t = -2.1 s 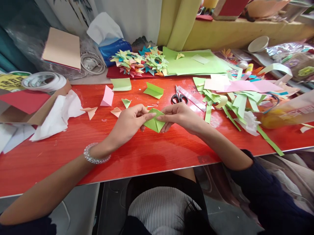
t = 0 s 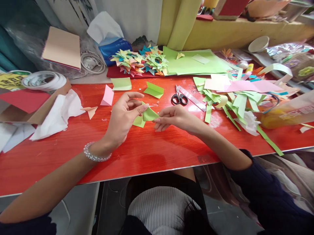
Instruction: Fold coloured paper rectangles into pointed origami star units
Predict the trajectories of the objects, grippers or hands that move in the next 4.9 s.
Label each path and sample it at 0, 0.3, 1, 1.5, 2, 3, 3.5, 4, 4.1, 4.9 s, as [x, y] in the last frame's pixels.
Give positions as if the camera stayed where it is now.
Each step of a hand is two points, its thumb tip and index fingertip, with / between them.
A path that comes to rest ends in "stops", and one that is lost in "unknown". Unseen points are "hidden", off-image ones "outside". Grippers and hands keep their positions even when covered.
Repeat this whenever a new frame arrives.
green paper folded into a pointed unit: [150, 115] [151, 119] [152, 115] [155, 110] [158, 108] [155, 111] [157, 114] stops
left hand: [149, 106]/[145, 99] [154, 110]/[151, 104] [153, 109]/[153, 107] [151, 109]/[155, 100] [149, 111]/[157, 109] [155, 110]/[153, 112] [156, 111]/[154, 111] [155, 110]/[155, 112] [155, 110]/[155, 112] [157, 118]/[153, 121]
right hand: [153, 120]/[155, 123] [150, 128]/[155, 132] [157, 110]/[158, 111] [161, 107]/[160, 103] [161, 103]/[160, 105] [157, 110]/[155, 111] [156, 109]/[154, 115] [155, 113]/[155, 118] stops

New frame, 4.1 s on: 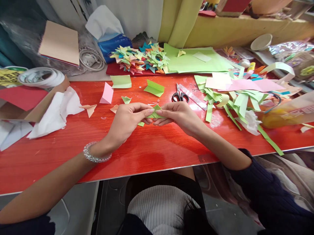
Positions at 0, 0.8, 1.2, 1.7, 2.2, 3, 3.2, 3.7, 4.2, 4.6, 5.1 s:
green paper folded into a pointed unit: [156, 112] [155, 114] [152, 114] [154, 111] [151, 114] [152, 118] [154, 115] [155, 111] [154, 107] stops
left hand: [155, 108]/[155, 110] [157, 117]/[153, 120] [158, 118]/[151, 121] [155, 108]/[152, 111] [153, 109]/[150, 116] [151, 109]/[150, 113] [158, 116]/[162, 108] [158, 114]/[160, 107] [156, 108]/[157, 106] [153, 104]/[153, 107] [152, 102]/[153, 107]
right hand: [156, 111]/[156, 117] [156, 111]/[157, 117] [154, 113]/[157, 116] [153, 113]/[156, 117] [151, 120]/[150, 124] [152, 121]/[148, 123] [156, 115]/[151, 117] [159, 112]/[152, 114] [157, 112]/[151, 110] [155, 114]/[151, 115] [156, 112]/[156, 119]

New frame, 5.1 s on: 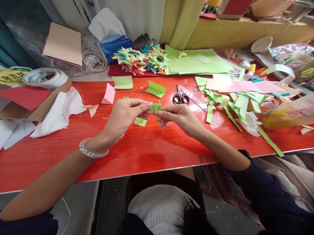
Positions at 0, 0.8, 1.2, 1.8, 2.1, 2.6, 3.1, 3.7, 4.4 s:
green paper folded into a pointed unit: [156, 108] [153, 117] [150, 124] [151, 123] [154, 116] [155, 117] [156, 115] [154, 97] [140, 97]
creased green paper rectangle: [140, 121] [140, 121] [140, 121] [140, 121] [140, 121] [140, 121] [140, 121] [144, 115] [155, 114]
left hand: [153, 103]/[154, 107] [157, 114]/[153, 117] [157, 114]/[151, 123] [154, 106]/[153, 114] [157, 112]/[152, 118] [159, 108]/[154, 113] [158, 107]/[153, 114] [149, 117]/[140, 109] [155, 112]/[153, 105]
right hand: [157, 112]/[157, 120] [153, 122]/[156, 128] [154, 126]/[156, 132] [155, 122]/[158, 128] [154, 117]/[161, 126] [149, 124]/[157, 132] [150, 122]/[156, 131] [154, 102]/[161, 108] [153, 108]/[158, 115]

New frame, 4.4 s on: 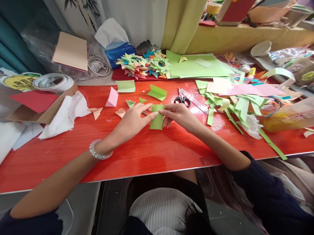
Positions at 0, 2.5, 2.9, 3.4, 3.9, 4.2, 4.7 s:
creased green paper rectangle: [157, 117] [149, 116] [154, 121] [156, 118] [159, 117] [162, 121] [163, 124]
left hand: [157, 114]/[155, 108] [154, 113]/[157, 109] [150, 108]/[147, 106] [151, 111]/[156, 106] [154, 113]/[158, 107] [157, 114]/[162, 112] [161, 116]/[161, 119]
right hand: [155, 111]/[160, 118] [161, 108]/[161, 90] [158, 110]/[155, 110] [160, 105]/[155, 108] [161, 103]/[158, 107] [160, 106]/[159, 109] [157, 110]/[158, 115]

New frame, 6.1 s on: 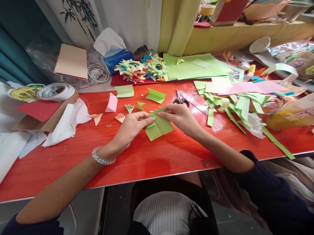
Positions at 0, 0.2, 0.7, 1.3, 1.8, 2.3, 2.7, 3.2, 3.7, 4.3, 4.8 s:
creased green paper rectangle: [159, 125] [159, 122] [156, 124] [155, 124] [155, 128] [156, 130] [157, 130] [157, 135] [157, 121] [162, 117] [159, 122]
left hand: [158, 118]/[157, 120] [158, 119]/[155, 126] [154, 113]/[152, 120] [152, 111]/[154, 112] [154, 115]/[154, 114] [155, 116]/[155, 119] [155, 117]/[155, 121] [155, 117]/[151, 125] [149, 109]/[148, 115] [157, 117]/[153, 117] [155, 114]/[153, 119]
right hand: [156, 112]/[157, 116] [153, 119]/[155, 118] [151, 125]/[154, 126] [160, 115]/[149, 110] [154, 121]/[150, 121] [154, 123]/[158, 128] [153, 122]/[162, 128] [152, 131]/[165, 131] [155, 118]/[160, 123] [160, 109]/[157, 101] [160, 107]/[152, 114]

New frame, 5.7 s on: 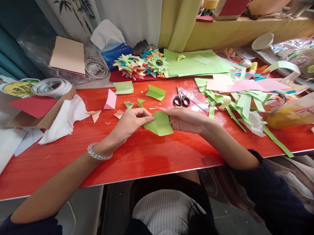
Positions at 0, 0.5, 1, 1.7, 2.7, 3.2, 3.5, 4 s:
creased green paper rectangle: [159, 124] [160, 128] [159, 127] [159, 125] [160, 131] [155, 104] [159, 107] [158, 116]
left hand: [158, 117]/[153, 121] [157, 116]/[156, 122] [156, 116]/[154, 121] [156, 118]/[153, 122] [159, 121]/[157, 124] [147, 105]/[143, 108] [154, 112]/[150, 115] [154, 111]/[151, 109]
right hand: [160, 109]/[154, 119] [155, 126]/[155, 127] [155, 121]/[157, 127] [155, 122]/[160, 126] [156, 128]/[162, 130] [156, 110]/[154, 112] [157, 109]/[156, 111] [157, 123]/[156, 122]

